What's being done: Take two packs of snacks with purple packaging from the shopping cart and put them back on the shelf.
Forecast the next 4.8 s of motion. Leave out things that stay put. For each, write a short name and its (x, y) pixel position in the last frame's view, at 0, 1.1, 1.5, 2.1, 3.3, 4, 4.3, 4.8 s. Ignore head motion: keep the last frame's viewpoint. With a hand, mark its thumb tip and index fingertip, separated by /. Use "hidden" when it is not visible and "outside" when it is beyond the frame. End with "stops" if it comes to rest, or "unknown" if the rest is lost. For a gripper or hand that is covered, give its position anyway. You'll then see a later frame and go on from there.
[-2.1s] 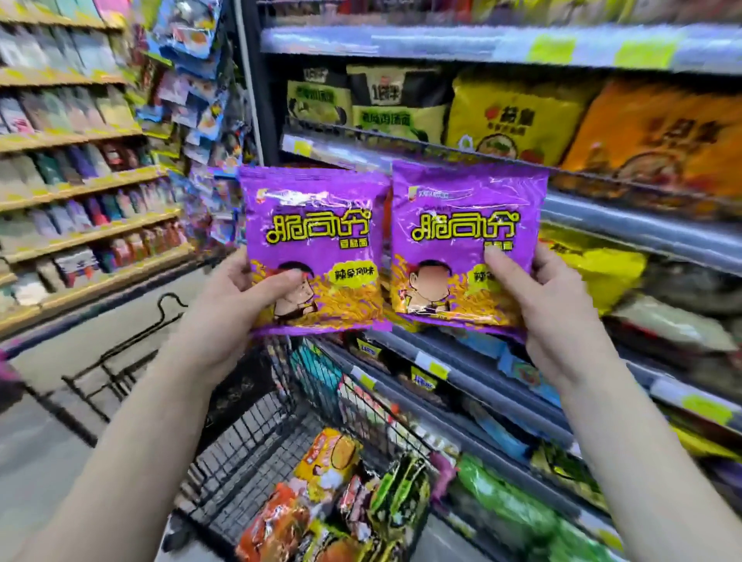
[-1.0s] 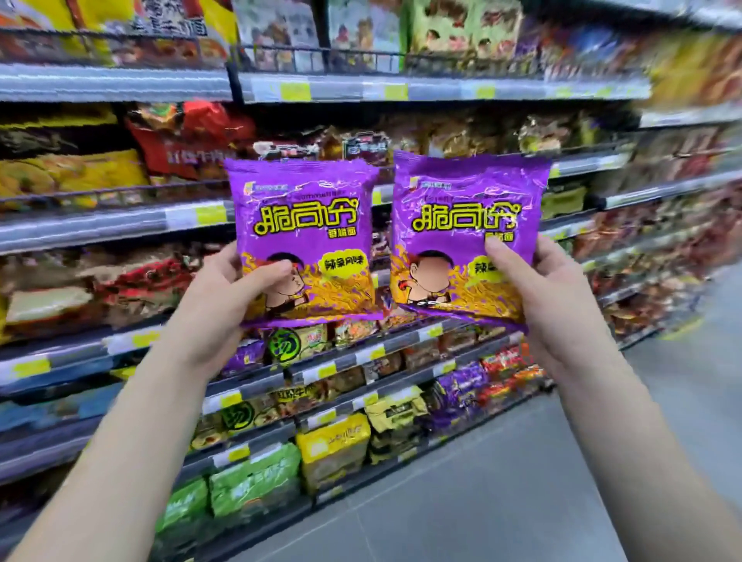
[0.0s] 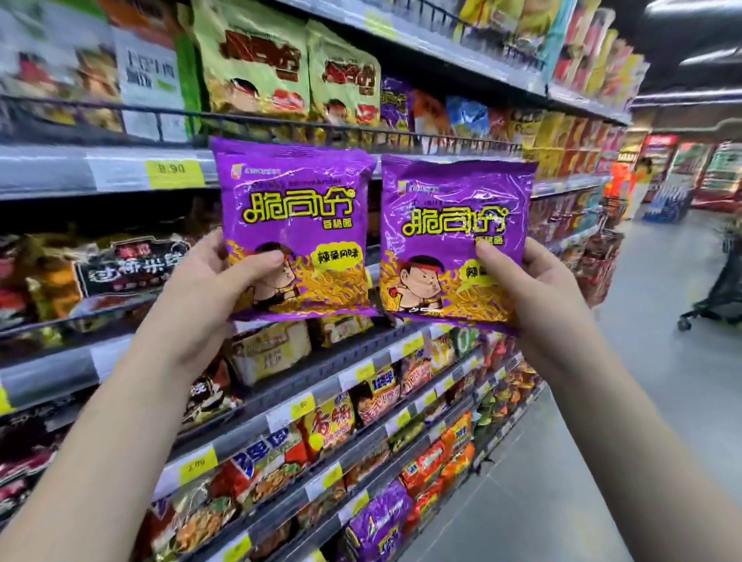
purple snack pack: (296, 228) (407, 124) (417, 120) (421, 114) (413, 120) (418, 110) (430, 95) (431, 114)
purple snack pack: (454, 240) (469, 134) (451, 124) (439, 102) (399, 109) (406, 112) (454, 113) hidden
left hand: (285, 252)/(274, 232) (397, 145)/(405, 137) (425, 136)/(401, 122) (425, 130)/(408, 114) (418, 138)/(396, 121) (417, 125)/(403, 108) (428, 112)/(414, 98) (422, 110)/(414, 110)
right hand: (478, 251)/(475, 237) (482, 139)/(473, 134) (464, 122)/(455, 122) (447, 97)/(443, 100) (406, 112)/(405, 114) (413, 113)/(423, 107) (460, 86)/(448, 95) (454, 109)/(437, 119)

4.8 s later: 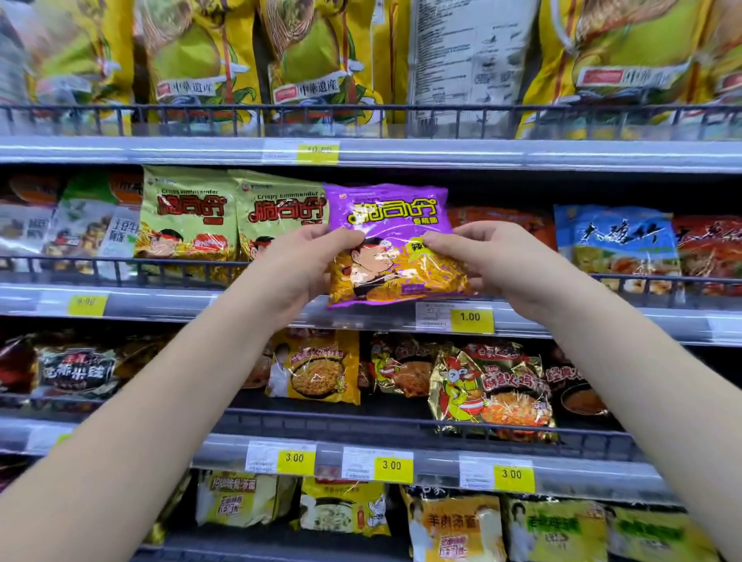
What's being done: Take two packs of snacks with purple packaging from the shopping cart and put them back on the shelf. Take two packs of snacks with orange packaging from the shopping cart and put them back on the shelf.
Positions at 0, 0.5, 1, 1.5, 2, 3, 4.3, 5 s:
purple snack pack: (392, 243) (393, 220) (399, 225) (404, 228) (405, 227) hidden hidden hidden
left hand: (363, 239)/(366, 240) (362, 231)/(351, 200) (374, 227)/(354, 190) (372, 245)/(357, 216) (364, 240)/(342, 193) outside unknown
right hand: (420, 234)/(427, 247) (421, 213)/(436, 220) (418, 219)/(440, 216) (413, 238)/(437, 239) (449, 223)/(468, 222) (6, 392)/(17, 352) unknown

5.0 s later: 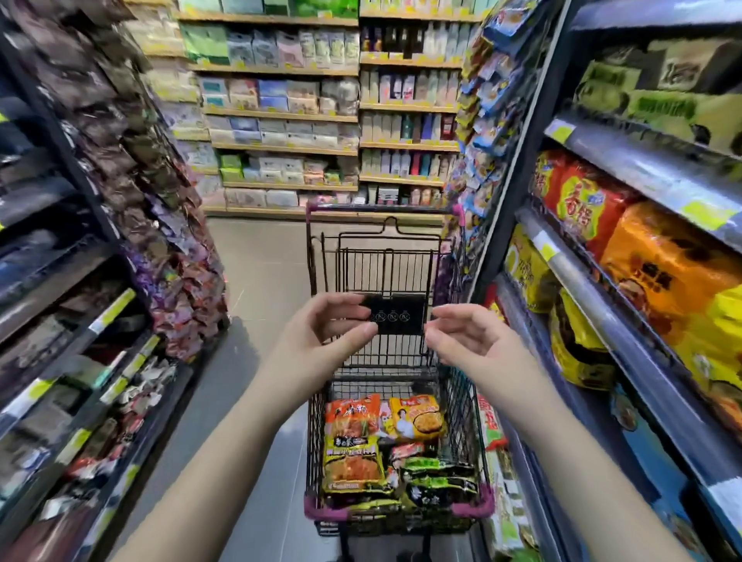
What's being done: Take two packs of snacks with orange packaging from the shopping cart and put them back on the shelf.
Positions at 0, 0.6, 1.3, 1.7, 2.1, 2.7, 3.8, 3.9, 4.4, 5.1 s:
orange snack pack: (352, 416) (352, 416) (352, 416) (352, 416) (352, 416) (354, 410) (411, 365) (416, 363) (419, 356) (426, 349)
orange snack pack: hidden hidden hidden hidden hidden hidden (351, 429) (351, 429) (356, 421) (360, 371)
left hand: (372, 328)/(361, 301) (359, 301)/(350, 291) (361, 346)/(347, 343) (362, 390)/(342, 388) (359, 415)/(337, 419) (353, 422)/(333, 422) (349, 433)/(333, 437) (349, 432)/(333, 432) (354, 424)/(339, 419) (363, 369)/(354, 368)
right hand: (429, 336)/(431, 316) (405, 295)/(408, 286) (394, 330)/(400, 327) (400, 360)/(405, 358) (382, 384)/(387, 382) (360, 416)/(374, 416) (418, 367)/(422, 360) (422, 366)/(426, 359) (426, 359)/(431, 356) (435, 352)/(436, 349)

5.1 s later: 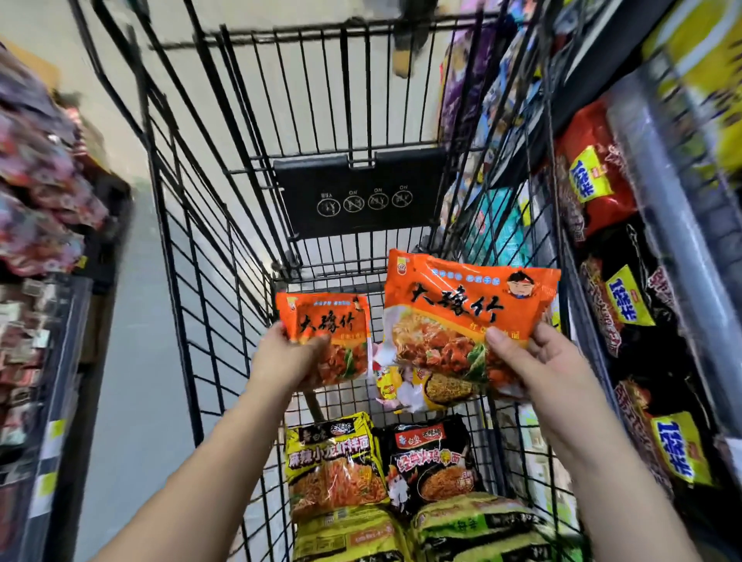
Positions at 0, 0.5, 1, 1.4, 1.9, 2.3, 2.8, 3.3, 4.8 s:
orange snack pack: (466, 321) (622, 164) hidden hidden hidden hidden hidden hidden hidden
orange snack pack: (325, 337) (174, 121) hidden hidden hidden hidden hidden hidden hidden
left hand: (329, 335)/(313, 330) (153, 125)/(162, 127) unknown
right hand: (492, 338)/(489, 320) outside/(666, 155) unknown

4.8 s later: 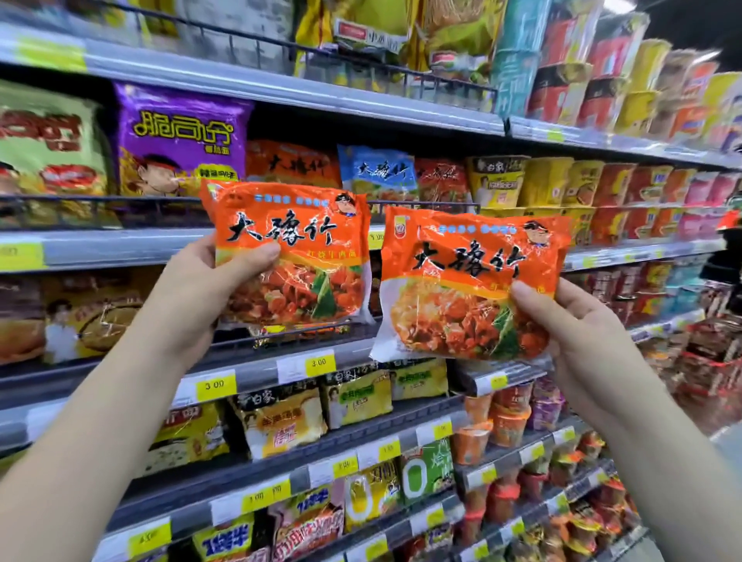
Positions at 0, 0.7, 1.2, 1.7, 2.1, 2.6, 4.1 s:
orange snack pack: (470, 285) (412, 237) (422, 232) (421, 236) (416, 234) (403, 188) (320, 161)
orange snack pack: (290, 255) (281, 180) (297, 154) (298, 159) (303, 173) (298, 177) hidden
left hand: (280, 248)/(273, 239) (280, 177)/(262, 171) (290, 148)/(272, 150) (298, 151)/(270, 146) (306, 180)/(276, 168) (306, 185)/(262, 158) (289, 170)/(264, 161)
right hand: (523, 291)/(503, 276) (445, 238)/(435, 225) (448, 239)/(437, 225) (448, 239)/(435, 229) (444, 239)/(433, 227) (425, 188)/(417, 185) (323, 175)/(337, 179)

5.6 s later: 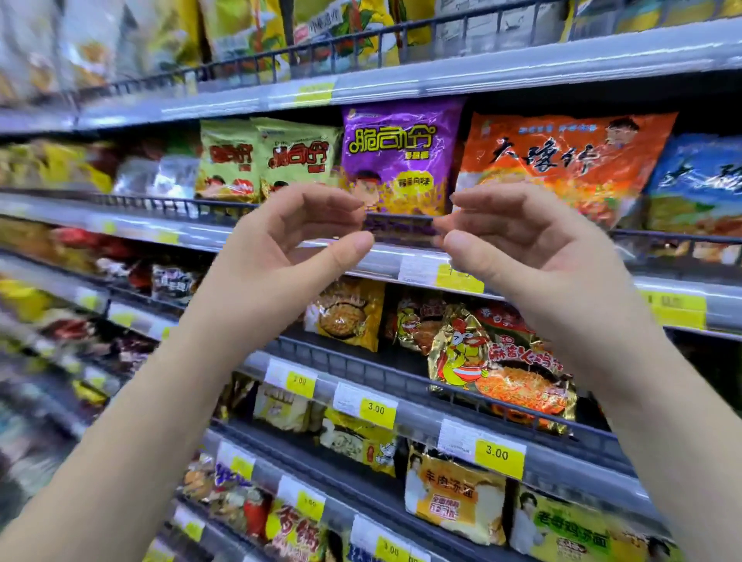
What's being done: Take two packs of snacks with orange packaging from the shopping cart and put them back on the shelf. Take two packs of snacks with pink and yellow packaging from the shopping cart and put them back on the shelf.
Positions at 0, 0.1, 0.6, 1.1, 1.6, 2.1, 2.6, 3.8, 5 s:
left hand: (361, 242)/(355, 215) (309, 257)/(302, 230) outside outside outside outside outside outside outside
right hand: (459, 248)/(459, 206) (409, 262)/(410, 221) (62, 339)/(78, 303) outside outside outside outside outside outside

